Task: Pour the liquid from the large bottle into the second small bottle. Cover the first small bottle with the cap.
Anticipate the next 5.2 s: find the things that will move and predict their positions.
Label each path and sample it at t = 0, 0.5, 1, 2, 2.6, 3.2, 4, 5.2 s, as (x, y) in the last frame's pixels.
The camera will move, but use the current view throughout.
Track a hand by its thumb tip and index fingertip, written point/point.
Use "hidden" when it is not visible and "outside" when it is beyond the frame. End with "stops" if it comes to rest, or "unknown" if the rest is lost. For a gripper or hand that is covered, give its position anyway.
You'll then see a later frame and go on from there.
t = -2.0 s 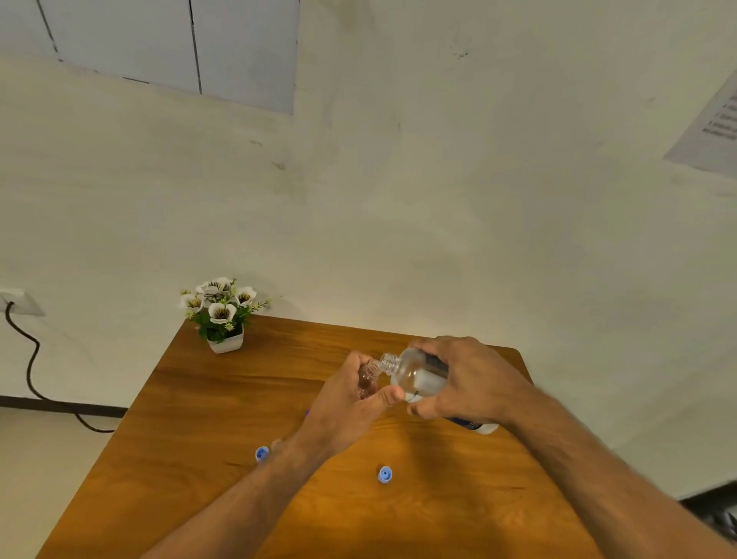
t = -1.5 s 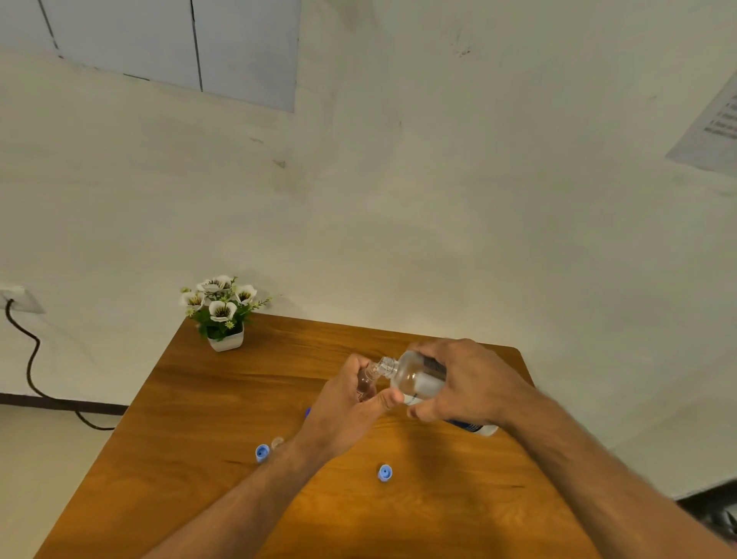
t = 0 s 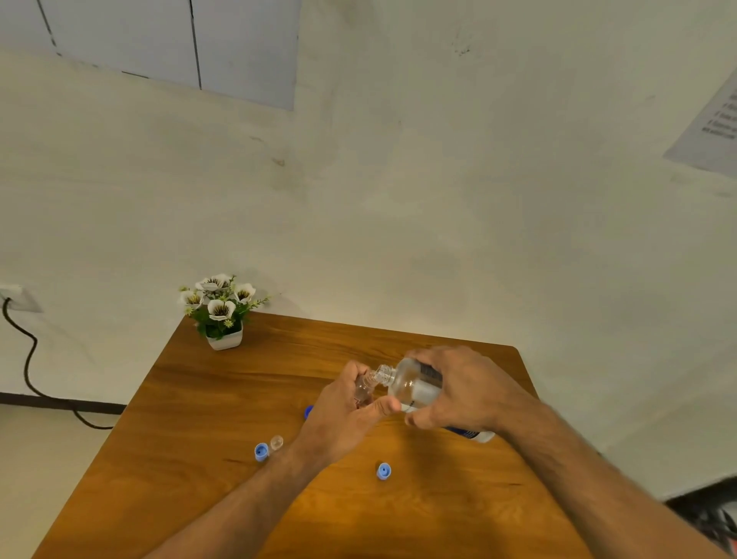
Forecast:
large clear bottle with blue label: (431, 393) (430, 394) (430, 398) (418, 400) (404, 385) (389, 402) stops
small clear bottle: (364, 390) (362, 391) (364, 394) (365, 399) (373, 396) (366, 427) (371, 463) (371, 468)
left hand: (403, 401)/(380, 383) (401, 404)/(378, 385) (402, 408)/(380, 390) (393, 414)/(383, 399) (393, 400)/(391, 398) (385, 432)/(376, 420) (384, 474)/(384, 454) (360, 484)/(355, 428)
right hand: (404, 418)/(399, 355) (402, 420)/(398, 361) (404, 424)/(398, 364) (392, 411)/(407, 357) (384, 386)/(406, 352) (373, 414)/(395, 380) (373, 412)/(394, 380) (401, 441)/(405, 412)

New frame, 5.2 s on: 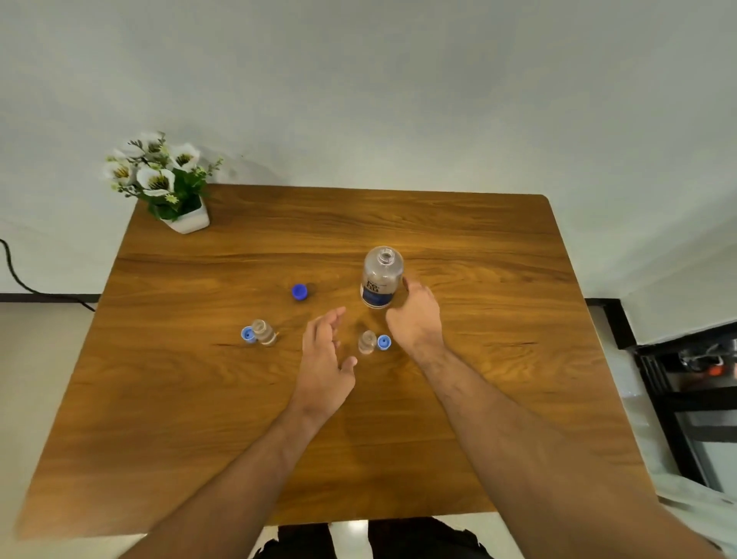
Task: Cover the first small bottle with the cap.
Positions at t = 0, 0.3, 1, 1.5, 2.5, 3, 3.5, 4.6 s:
small clear bottle: (264, 332) (264, 332) (264, 332) (266, 332) (286, 252) (286, 106) outside (287, 12)
small light blue cap: (249, 334) (249, 334) (249, 334) (247, 334) (240, 239) (223, 57) outside outside
left hand: (354, 360)/(343, 306) (313, 328)/(311, 282) (228, 345)/(232, 306) (248, 347)/(255, 315) (251, 237)/(260, 223) (256, 69)/(221, 45) outside outside
right hand: (398, 315)/(404, 283) (397, 300)/(406, 292) (271, 345)/(277, 308) (259, 342)/(269, 310) (278, 264)/(281, 257) (265, 132)/(278, 109) (254, 35)/outside (268, 34)/(263, 1)

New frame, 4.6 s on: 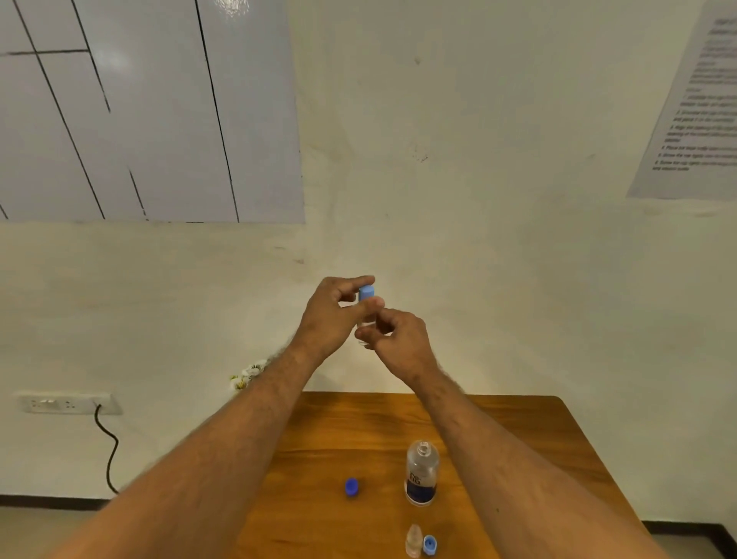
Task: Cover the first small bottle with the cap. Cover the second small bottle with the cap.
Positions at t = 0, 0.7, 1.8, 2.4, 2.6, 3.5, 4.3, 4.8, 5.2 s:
small clear bottle: (367, 319) (368, 322) (359, 342) (335, 433) (325, 473) (308, 535) stops
small light blue cap: (366, 293) (367, 300) (357, 316) (330, 408) (322, 452) (305, 520) stops
left hand: (375, 297)/(373, 276) (377, 307)/(347, 266) (365, 318)/(361, 309) (341, 422)/(339, 403) (328, 467)/(329, 441) (286, 535)/(299, 479) (373, 504)/(377, 481) (377, 530)/(382, 516) (379, 532)/(378, 514)
right hand: (358, 327)/(357, 314) (360, 330)/(360, 315) (359, 354)/(350, 346) (325, 442)/(327, 426) (312, 479)/(318, 466) (307, 542)/(315, 505) (449, 533)/(435, 495) outside/(410, 509) (406, 554)/(410, 521)

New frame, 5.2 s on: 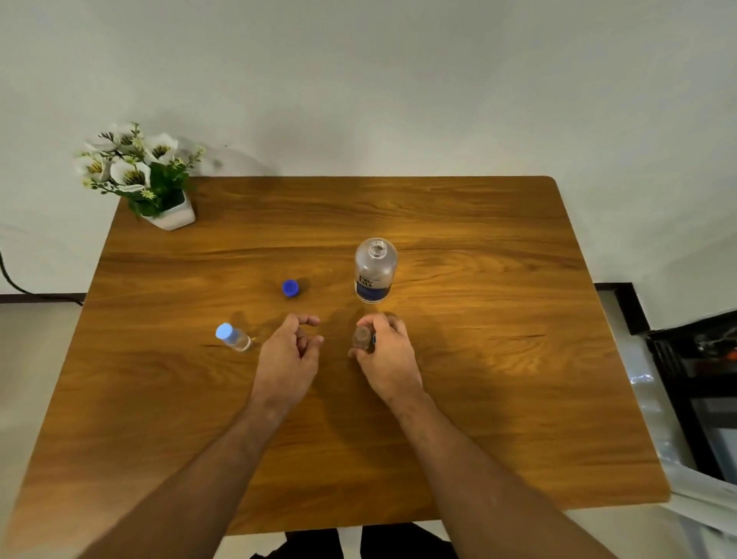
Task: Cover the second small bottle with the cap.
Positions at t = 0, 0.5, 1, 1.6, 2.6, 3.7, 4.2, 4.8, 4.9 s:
small clear bottle: (363, 338) (367, 323) (413, 318) (400, 270) (282, 84) (300, 92) (309, 107) (304, 117) (305, 127)
small light blue cap: hidden hidden (380, 341) (332, 301) (257, 0) (289, 38) (299, 48) (300, 52) (301, 62)
left hand: (320, 337)/(319, 321) (334, 342)/(328, 314) (387, 349)/(386, 312) (353, 290)/(360, 284) (294, 41)/outside (291, 50)/outside (320, 81)/(328, 12) (325, 59)/(295, 50) (327, 65)/(306, 61)
right hand: (353, 351)/(359, 321) (354, 335)/(361, 309) (402, 330)/(410, 303) (383, 285)/(397, 251) (255, 112)/(281, 61) (273, 117)/(278, 73) (293, 132)/(290, 101) (282, 143)/(293, 130) (289, 146)/(295, 146)

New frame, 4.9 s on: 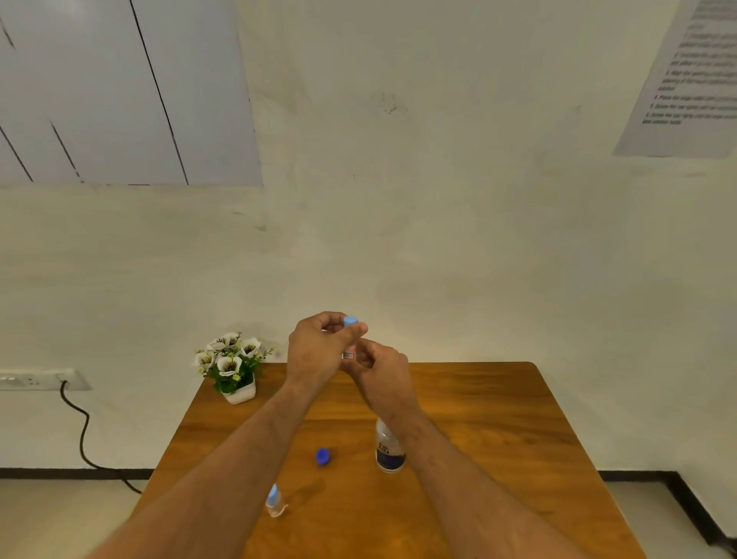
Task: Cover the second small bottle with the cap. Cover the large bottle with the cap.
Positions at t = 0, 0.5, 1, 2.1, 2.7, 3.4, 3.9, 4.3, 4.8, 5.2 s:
large clear bottle with blue label: (388, 445) (388, 445) (388, 445) (388, 445) (389, 436) (352, 342) (346, 307) stops
small clear bottle: (349, 346) (356, 398) (377, 484) (381, 507) stops
small light blue cap: (350, 322) (353, 373) (371, 474) (382, 496) stops
dark blue cap: (322, 456) (322, 456) (322, 456) (322, 456) (337, 444) (345, 291) (340, 260) stops
left hand: (362, 322)/(352, 318) (363, 376)/(363, 374) (377, 480)/(368, 443) (333, 462)/(325, 435) (347, 440)/(345, 430) (339, 290)/(350, 276) (353, 266)/(346, 242) (350, 260)/(349, 239) (354, 257)/(359, 237) (352, 260)/(358, 240)
right hand: (340, 355)/(342, 355) (358, 416)/(348, 405) (369, 489)/(375, 471) (386, 474)/(414, 423) (373, 456)/(391, 417) (332, 356)/(357, 320) (322, 316)/(355, 282) (320, 308)/(351, 275) stops

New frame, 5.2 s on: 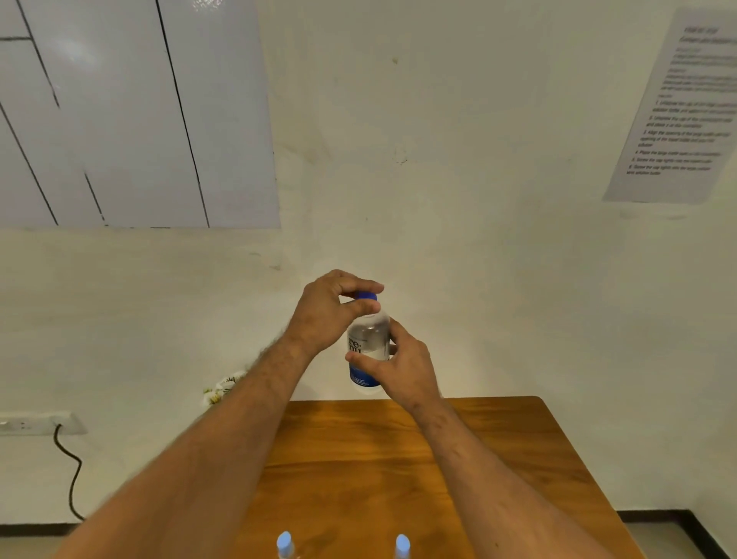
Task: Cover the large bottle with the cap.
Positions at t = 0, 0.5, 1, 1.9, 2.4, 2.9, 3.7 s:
large clear bottle with blue label: (368, 345) (369, 351) (370, 350) (359, 396) (352, 448) (354, 470) (356, 473)
dark blue cap: (366, 296) (367, 303) (367, 303) (356, 360) (350, 424) (352, 449) (354, 449)
left hand: (375, 301)/(381, 282) (370, 310)/(377, 285) (378, 315)/(373, 274) (368, 402)/(350, 360) (362, 464)/(345, 420) (362, 487)/(348, 443) (353, 486)/(337, 441)
right hand: (348, 350)/(375, 317) (348, 357)/(375, 324) (351, 354)/(377, 321) (344, 407)/(364, 370) (338, 469)/(354, 430) (345, 487)/(358, 450) (352, 506)/(369, 452)

